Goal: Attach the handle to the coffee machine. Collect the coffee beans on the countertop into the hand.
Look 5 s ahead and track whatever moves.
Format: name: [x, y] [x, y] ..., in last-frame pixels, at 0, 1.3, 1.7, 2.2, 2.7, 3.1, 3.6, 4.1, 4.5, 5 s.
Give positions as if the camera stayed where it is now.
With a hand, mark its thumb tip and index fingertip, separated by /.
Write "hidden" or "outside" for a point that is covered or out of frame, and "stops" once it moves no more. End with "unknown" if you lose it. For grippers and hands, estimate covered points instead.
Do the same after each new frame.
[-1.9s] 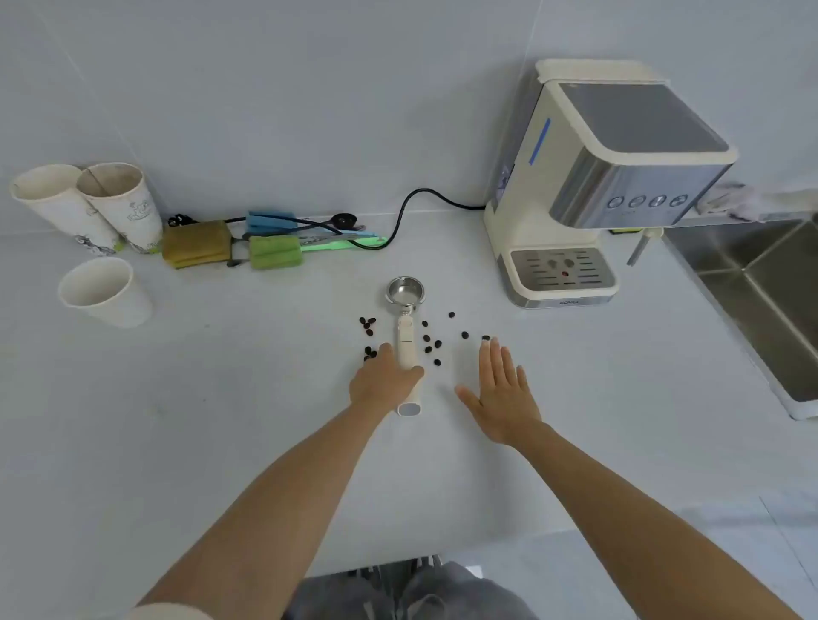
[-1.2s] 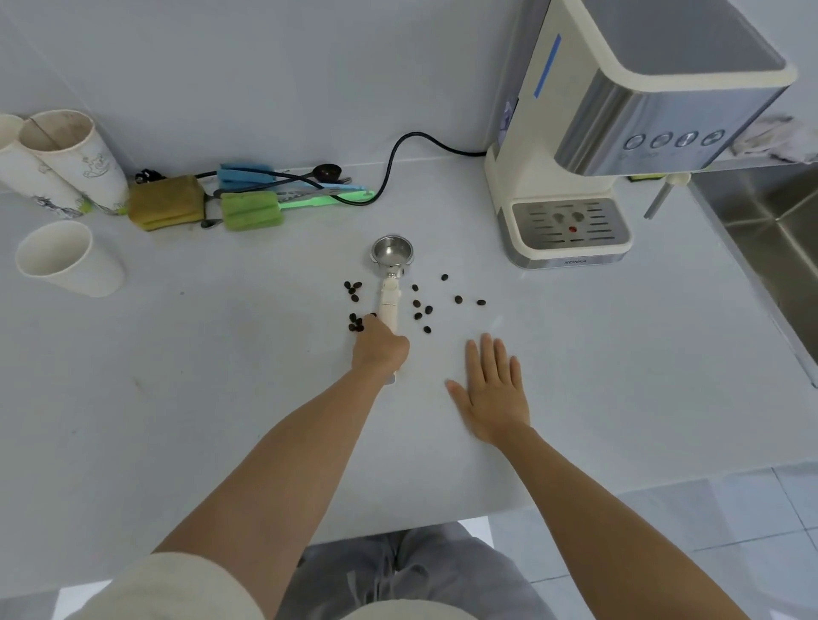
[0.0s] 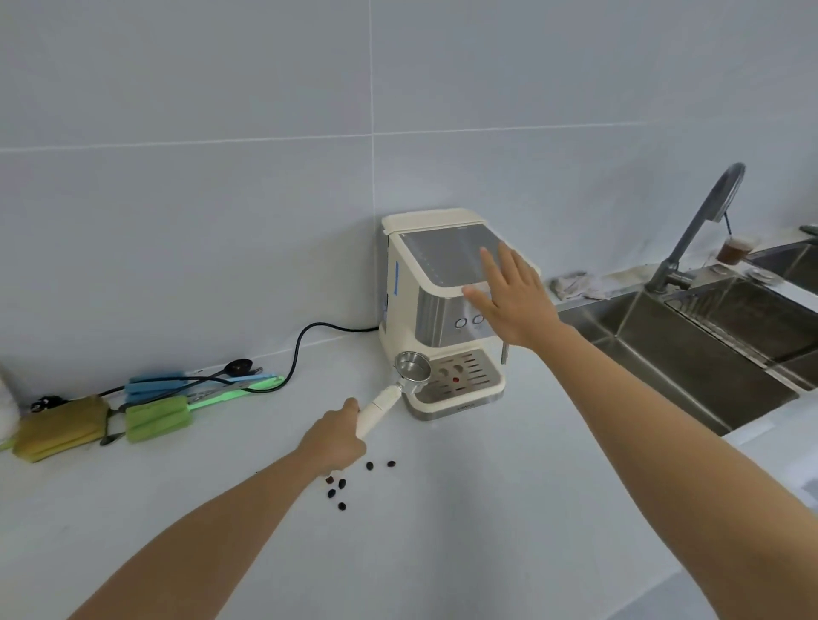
portafilter with cream handle: [382, 403] [414, 359] [415, 359] [444, 364] [463, 363] [468, 361] [467, 362] [465, 375] stops
left hand: [354, 443]/[353, 420] [404, 375]/[412, 363] [408, 376]/[413, 366] [442, 391]/[433, 374] [472, 393]/[454, 379] [478, 391]/[452, 374] [483, 383]/[459, 377] [264, 466]/[243, 432] [240, 488]/[216, 449] [263, 527]/[232, 489]
right hand: [468, 286]/[485, 246] [470, 289]/[470, 253] [473, 290]/[472, 253] [466, 299]/[473, 249] [465, 299]/[473, 250] [465, 300]/[473, 250] [469, 297]/[486, 248] [325, 369]/[348, 323] [324, 421]/[355, 364] [348, 494]/[380, 438]

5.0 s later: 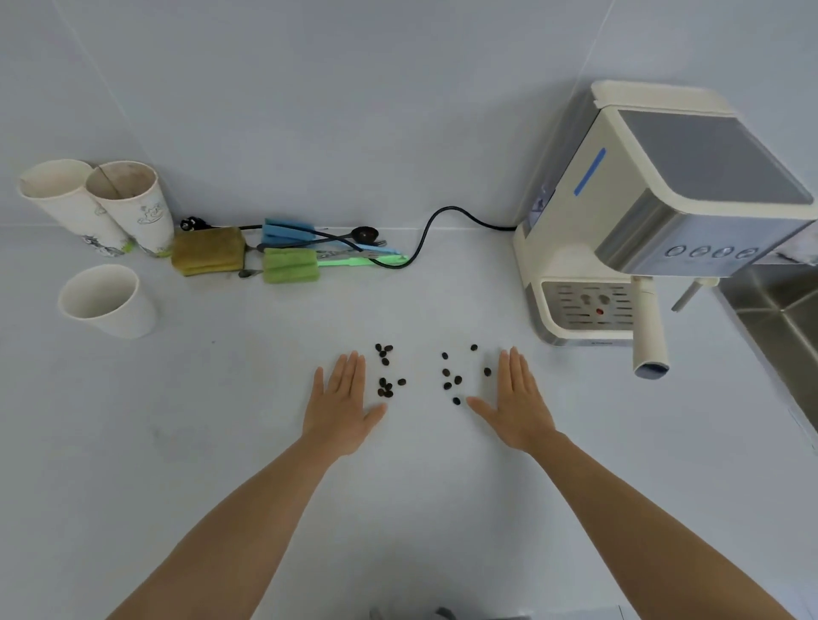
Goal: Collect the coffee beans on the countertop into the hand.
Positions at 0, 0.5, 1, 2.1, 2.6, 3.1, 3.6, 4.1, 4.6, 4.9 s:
dark coffee beans: [418, 373] [421, 372] [416, 367] [384, 383] [380, 381] hidden hidden hidden hidden hidden
left hand: [384, 397]/[357, 353] [406, 383]/[375, 332] [412, 371]/[397, 337] [370, 410]/[352, 366] [313, 404]/[347, 406] [315, 411]/[361, 412] [311, 422]/[356, 422] [319, 414]/[366, 414] [349, 436]/[381, 415] [349, 439]/[375, 429]
right hand: [468, 394]/[507, 349] [455, 394]/[505, 351] [423, 372]/[443, 329] [368, 403]/[389, 342] [362, 391]/[368, 376] [363, 371]/[385, 388] [363, 366]/[389, 394] [346, 362]/[372, 396] [317, 433]/[343, 452] [324, 428]/[345, 459]

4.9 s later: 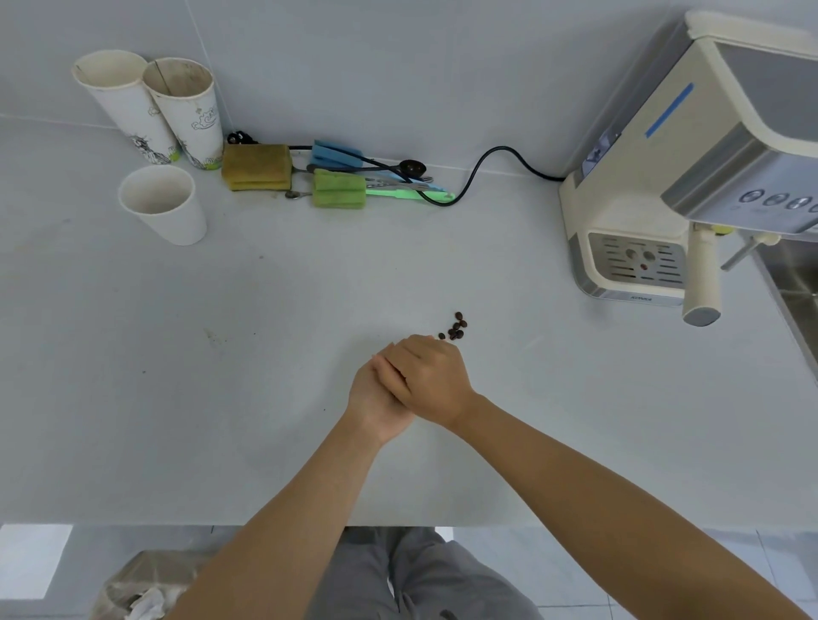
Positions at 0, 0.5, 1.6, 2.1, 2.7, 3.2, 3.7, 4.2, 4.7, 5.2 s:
dark coffee beans: hidden [382, 384] [389, 382] [398, 374] [420, 392] [433, 391] [405, 396] [396, 391] [390, 381] [324, 388]
left hand: [399, 353]/[429, 343] [377, 354]/[414, 350] [386, 350]/[423, 354] [395, 346]/[434, 351] [428, 367]/[443, 358] [430, 361]/[464, 361] [403, 369]/[439, 371] [394, 364]/[428, 365] [386, 354]/[421, 353] [319, 356]/[346, 352]
right hand: [389, 331]/[397, 369] [450, 314]/[460, 298] [437, 328]/[452, 339] [432, 296]/[449, 320] [408, 344]/[429, 374] [450, 328]/[448, 336] [466, 349]/[460, 330] [454, 347]/[456, 343] [416, 347]/[418, 343] [331, 358]/[333, 358]

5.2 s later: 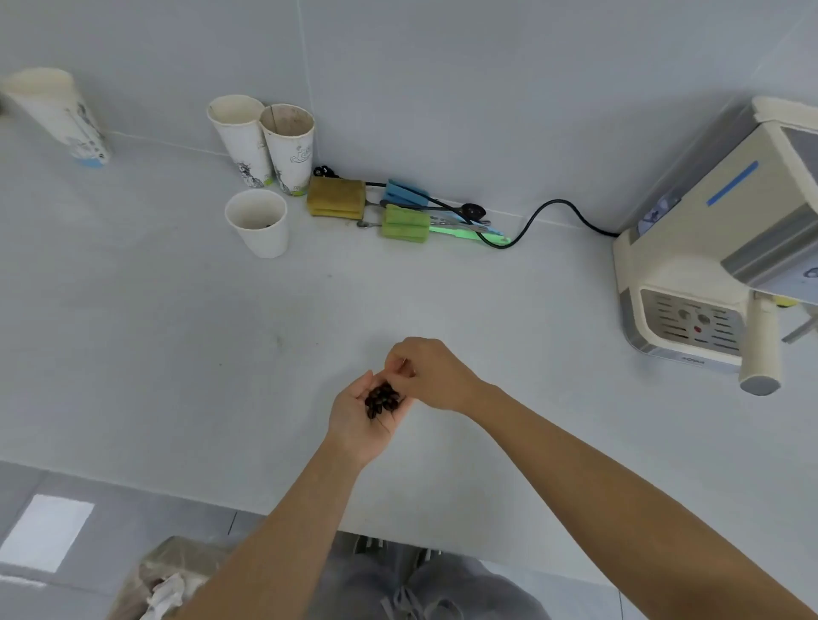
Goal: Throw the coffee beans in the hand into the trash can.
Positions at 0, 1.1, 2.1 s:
dark coffee beans: [381, 400] outside outside
left hand: [378, 371]/[407, 370] outside outside
right hand: [390, 373]/[391, 374] outside outside

